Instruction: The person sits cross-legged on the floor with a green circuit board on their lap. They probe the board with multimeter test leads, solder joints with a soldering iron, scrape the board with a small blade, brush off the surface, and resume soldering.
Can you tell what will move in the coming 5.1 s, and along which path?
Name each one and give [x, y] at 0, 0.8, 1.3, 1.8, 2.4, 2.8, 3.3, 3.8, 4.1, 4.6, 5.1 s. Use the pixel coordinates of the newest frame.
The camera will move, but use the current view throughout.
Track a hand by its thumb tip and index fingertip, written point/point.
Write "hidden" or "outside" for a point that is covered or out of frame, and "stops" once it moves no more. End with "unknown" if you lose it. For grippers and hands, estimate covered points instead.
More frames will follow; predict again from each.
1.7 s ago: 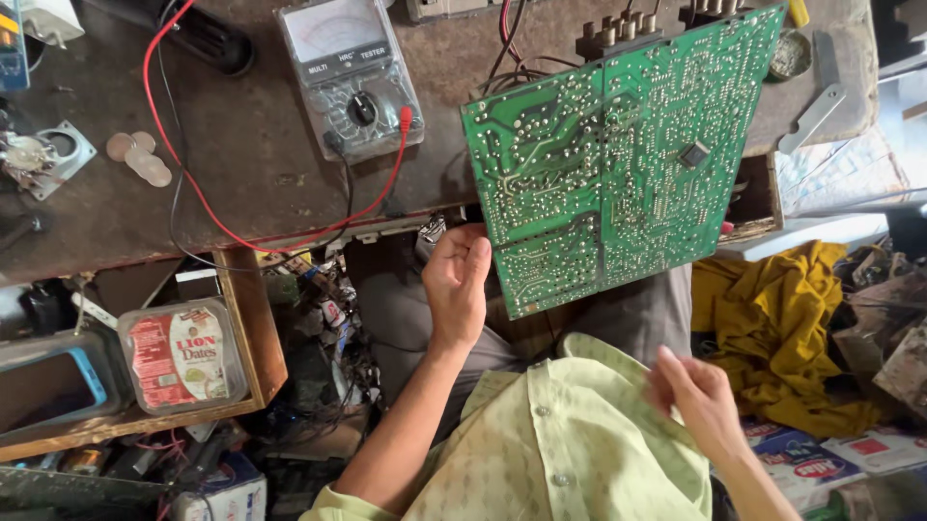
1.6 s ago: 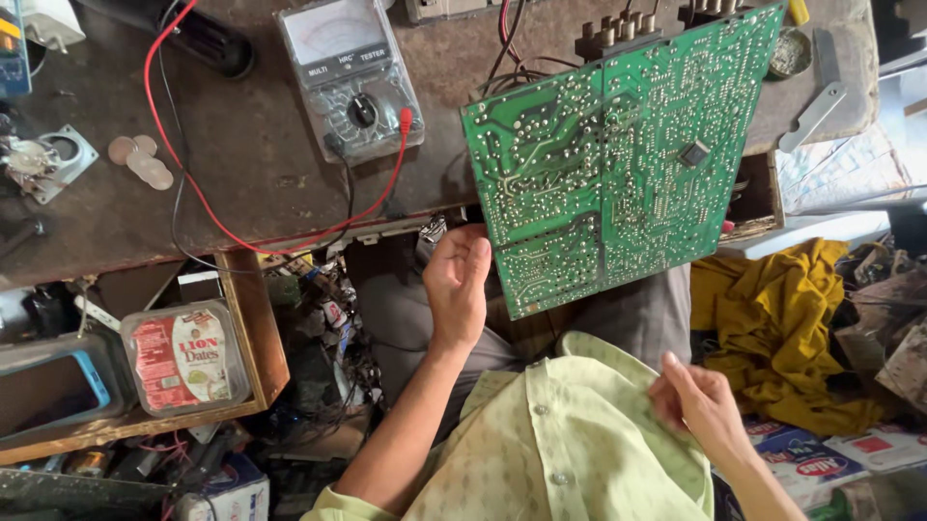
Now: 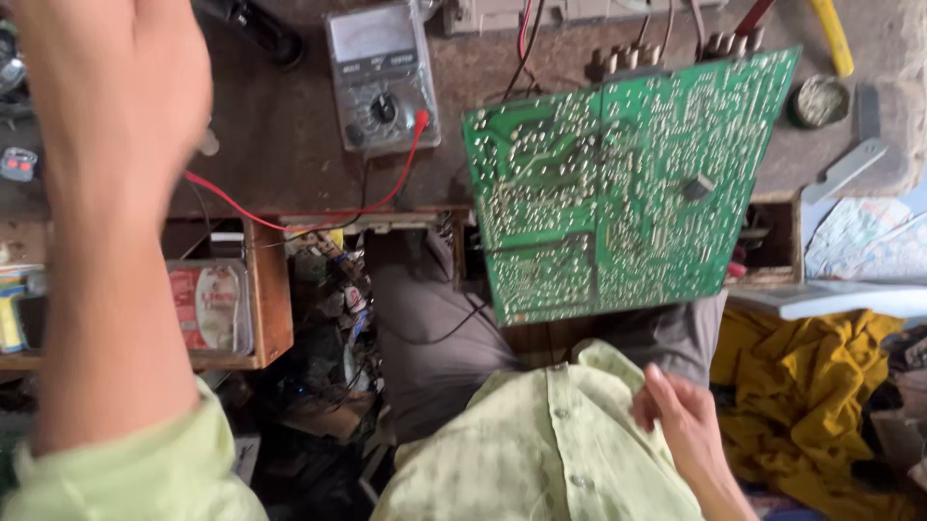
gray analog multimeter: [381, 80] [408, 84] [342, 137] [593, 272] [596, 241] [589, 258] [615, 230] [609, 259] [618, 237] [625, 247] [625, 247]
test probe with black lead: hidden [627, 343] [706, 368] [665, 266] [674, 226] [669, 246] [695, 246] [728, 281] [687, 259] [619, 220] [496, 253]
test probe with red lead: hidden [676, 376] [748, 396] [686, 299] [694, 261] [690, 276] [711, 280] [736, 322] [719, 298] [663, 246] [693, 243]
left hand: [171, 54]/[167, 22] [436, 89]/[358, 36] [350, 154]/[205, 78] [644, 303]/[518, 211] [636, 314]/[537, 242] [601, 318]/[521, 247] [608, 300]/[559, 233] [604, 312]/[559, 256] [609, 295]/[563, 241] [597, 261]/[639, 231] [536, 198]/[524, 171]
right hand: [650, 368]/[634, 401] [638, 387]/[606, 379] [716, 398]/[675, 390] [667, 296]/[644, 294] [672, 256]/[654, 260] [668, 273]/[645, 274] [690, 278]/[667, 272] [711, 310]/[688, 303] [685, 296]/[657, 288] [632, 254]/[618, 259] [667, 247]/[628, 243]

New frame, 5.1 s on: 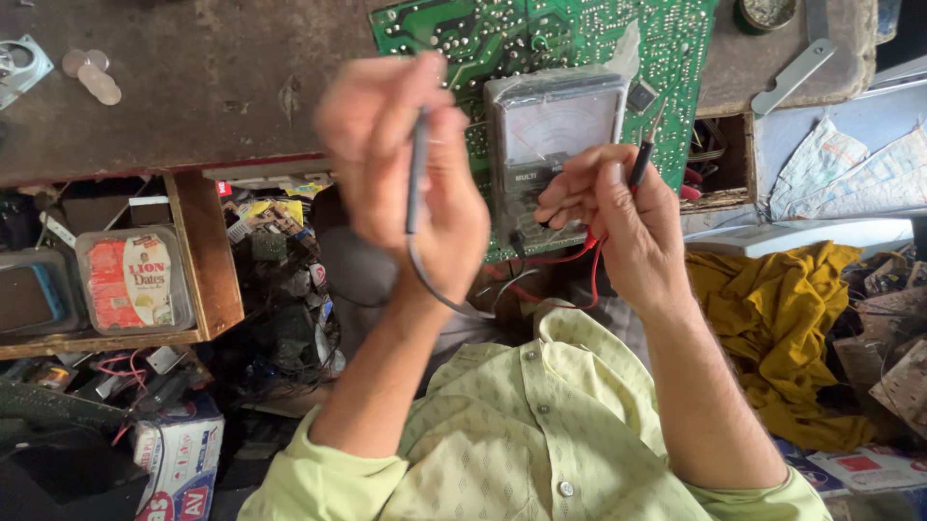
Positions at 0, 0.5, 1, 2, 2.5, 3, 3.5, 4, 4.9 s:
green circuit board: [539, 51] [539, 51] [539, 51] [539, 51] [539, 51] [537, 108] [487, 103] [490, 119] [492, 105]
gray analog multimeter: [555, 152] [555, 152] [570, 179] [566, 206] [559, 227] [707, 162] [631, 199] [696, 183] [709, 67]
test probe with black lead: [417, 166] [481, 73] [498, 83] [500, 169] [487, 170] [396, 193] [335, 181] [337, 190] [363, 202]
test probe with red lead: [642, 159] [707, 86] [671, 149] [614, 257] [609, 259] hidden hidden hidden hidden
left hand: [457, 100]/[433, 59] [519, 57]/[513, 23] [533, 57]/[522, 21] [531, 139]/[523, 113] [513, 141]/[507, 115] [416, 178]/[431, 166] [359, 163]/[374, 153] [359, 169]/[375, 160] [396, 179]/[390, 159]
right hand: [614, 166]/[576, 169] [706, 114]/[648, 117] [636, 130]/[654, 144] [590, 258]/[591, 252] [573, 277]/[569, 264] [702, 228]/[692, 226] [658, 255]/[643, 252] [747, 230]/[724, 237] [764, 134]/[732, 124]

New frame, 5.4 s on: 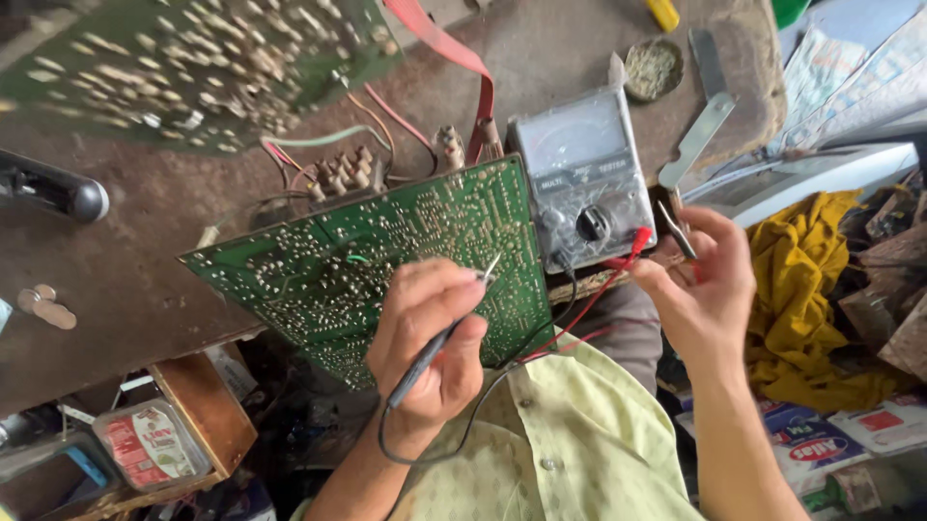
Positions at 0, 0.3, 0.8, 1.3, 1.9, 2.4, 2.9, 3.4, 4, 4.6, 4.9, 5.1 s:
green circuit board: [384, 253] [384, 253] [384, 253] [384, 253] [384, 253] [333, 276] [323, 272] [323, 281] stops
test probe with black lead: [430, 352] [399, 383] [332, 432] [291, 402] [417, 254] [418, 245] [402, 233] stops
test probe with red lead: [681, 239] [751, 260] [653, 377] [620, 447] [545, 305] [500, 337] [516, 318] [525, 249] [520, 240] [512, 235] [507, 237] [503, 241]
left hand: [476, 314]/[462, 285] [438, 362]/[431, 333] [350, 425]/[360, 377] [313, 390]/[318, 349] [468, 229]/[443, 208] [471, 228]/[449, 201] [452, 214]/[432, 191] [457, 209]/[434, 188] [457, 214]/[429, 191] stops
right hand: [643, 259]/[685, 212] [746, 275]/[723, 273] [658, 393]/[655, 384] [603, 458]/[612, 434] [536, 291]/[550, 297] [486, 329]/[498, 334] [503, 312]/[521, 311] [511, 242]/[534, 240] [508, 236]/[530, 229] [498, 231]/[521, 227] [490, 229]/[511, 237] [485, 231]/[508, 243]

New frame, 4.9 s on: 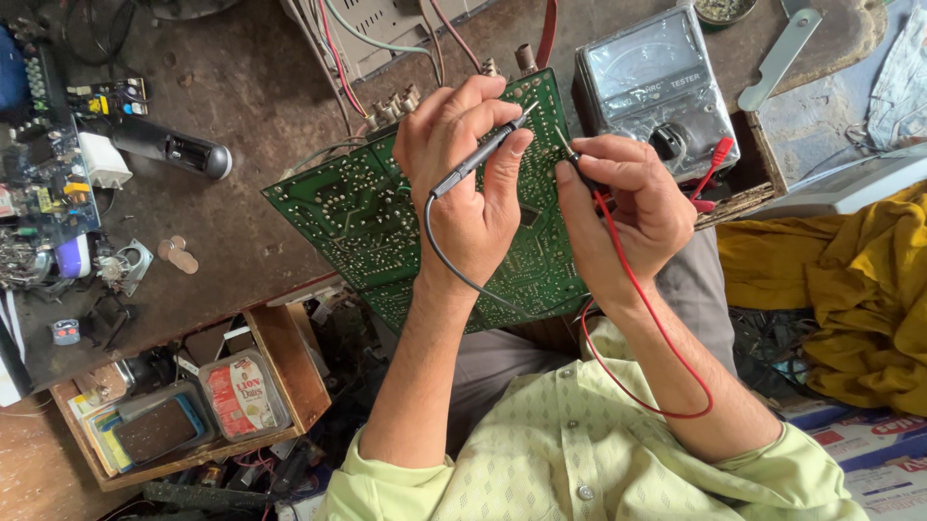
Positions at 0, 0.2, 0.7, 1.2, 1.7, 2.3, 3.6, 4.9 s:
test probe with red lead: [584, 171] [580, 173] [572, 165] [587, 160] [562, 145] [582, 186] [584, 187] [568, 146]
right hand: [566, 167]/[589, 168] [562, 167]/[585, 172] [555, 161]/[578, 166] [567, 154]/[587, 156] [547, 146]/[565, 147] [567, 179]/[589, 187] [573, 182]/[593, 193] [556, 144]/[575, 149]

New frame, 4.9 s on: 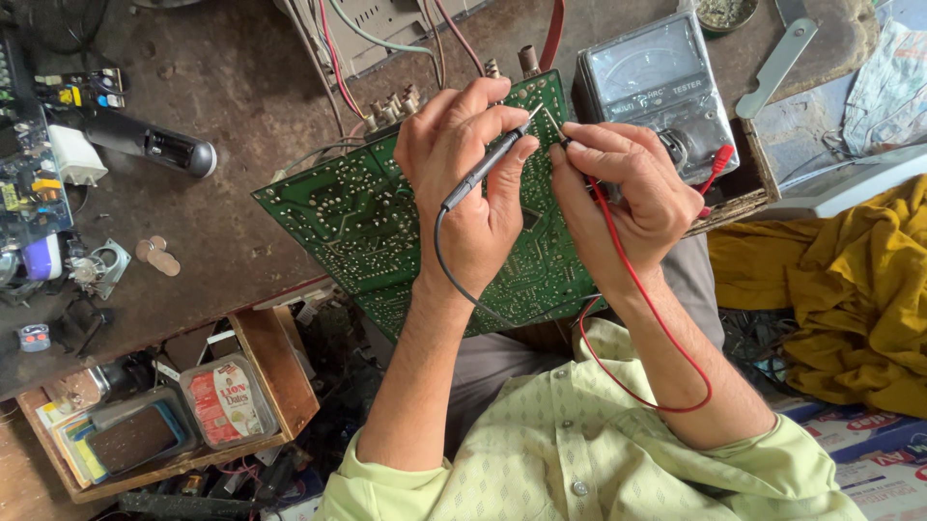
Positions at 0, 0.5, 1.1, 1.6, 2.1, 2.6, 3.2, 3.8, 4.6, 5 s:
green circuit board: [406, 214] [406, 214] [406, 214] [406, 214] [406, 214] [406, 214] [406, 214] [406, 214] [448, 214] [462, 192]
test probe with black lead: [485, 165] [485, 166] [485, 167] [486, 166] [485, 166] [482, 166] [445, 308] [412, 353] [374, 332] [374, 337]
test probe with red lead: [571, 151] [567, 149] [576, 135] [579, 137] [567, 131] [563, 132] [668, 303] [716, 316] [609, 293] [647, 278]
left hand: [535, 134]/[517, 114] [532, 134]/[517, 113] [533, 137]/[516, 112] [534, 137]/[515, 113] [533, 137]/[516, 112] [533, 137]/[515, 113] [484, 273]/[466, 261] [444, 330]/[437, 317] [405, 311]/[400, 298] [411, 315]/[406, 300]
right hand: [558, 149]/[579, 154] [554, 150]/[574, 152] [565, 136]/[584, 138] [567, 133]/[588, 138] [554, 132]/[573, 133] [549, 132]/[568, 133] [655, 289]/[672, 296] [684, 316]/[691, 298] [584, 302]/[588, 281] [613, 276]/[623, 262]

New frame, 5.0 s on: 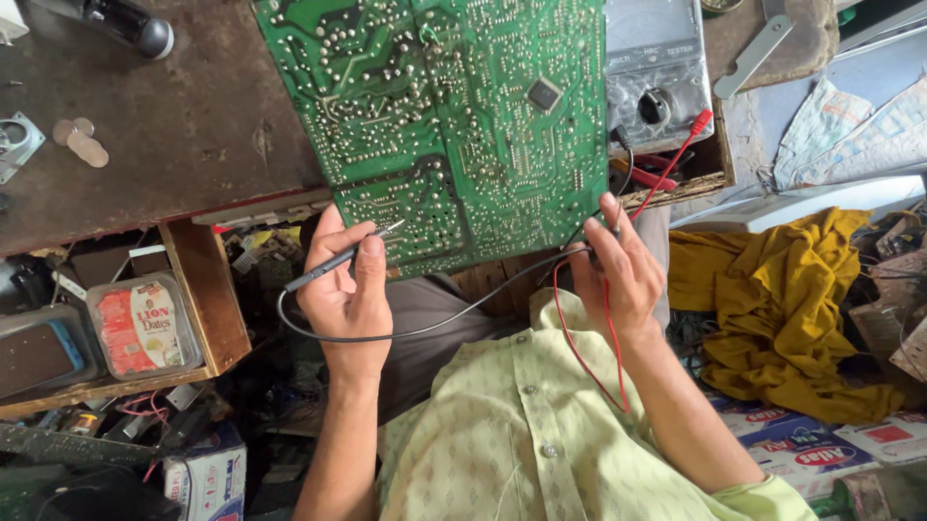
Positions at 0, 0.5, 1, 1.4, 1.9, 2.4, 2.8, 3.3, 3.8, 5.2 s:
green circuit board: [449, 116] [457, 119] [452, 135] stops
test probe with black lead: [330, 263] [337, 257] [406, 249] [424, 223] [433, 215] [428, 211] [426, 211] [425, 215] [424, 224] [471, 312]
test probe with red lead: [610, 243] [600, 231] [607, 254] [535, 234] [512, 188] [506, 182] [502, 179] [494, 176] [482, 175] [490, 297]
left hand: [374, 245]/[369, 230] [378, 237]/[373, 222] [434, 218]/[418, 204] [447, 198]/[429, 185] [453, 187]/[434, 184] [447, 185]/[429, 182] [443, 188]/[427, 186] [441, 193]/[426, 188] [441, 197]/[431, 192] [503, 290]/[502, 266]
right hand: [577, 241]/[591, 223] [573, 243]/[581, 217] [591, 268]/[602, 237] [528, 225]/[535, 223] [502, 184]/[514, 182] [496, 177]/[504, 169] [491, 173]/[501, 163] [486, 173]/[492, 162] [477, 191]/[477, 175] [640, 183]/[681, 111]

